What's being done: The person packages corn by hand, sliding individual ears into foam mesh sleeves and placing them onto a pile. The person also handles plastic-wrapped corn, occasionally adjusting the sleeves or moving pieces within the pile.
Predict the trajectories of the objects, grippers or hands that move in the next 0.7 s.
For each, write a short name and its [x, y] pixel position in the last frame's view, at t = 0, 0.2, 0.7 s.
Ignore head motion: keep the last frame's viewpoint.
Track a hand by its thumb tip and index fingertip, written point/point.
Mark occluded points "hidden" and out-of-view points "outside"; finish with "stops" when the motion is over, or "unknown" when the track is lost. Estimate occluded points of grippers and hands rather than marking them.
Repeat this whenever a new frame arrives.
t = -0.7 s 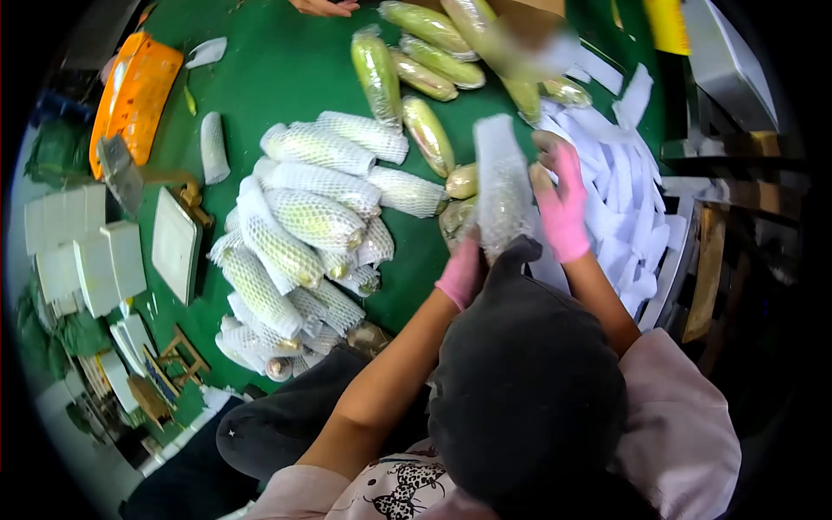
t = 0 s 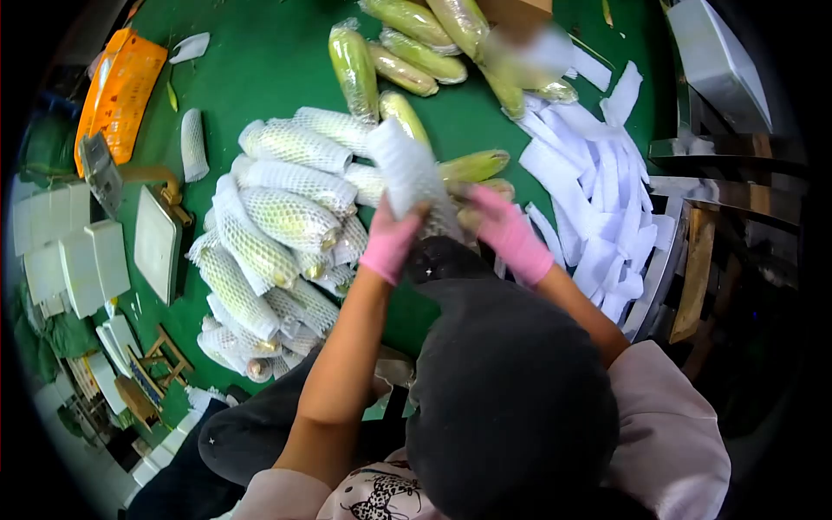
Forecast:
corn ear in white foam mesh sleeve: [413, 179] [401, 230] [362, 259]
empty white foam mesh sleeve: [551, 173] [541, 164] [497, 180]
left hand: [427, 202]/[414, 182] [411, 262]/[385, 232] [437, 193]/[419, 140]
right hand: [464, 220]/[462, 180] [546, 154]/[554, 135] [483, 156]/[482, 124]

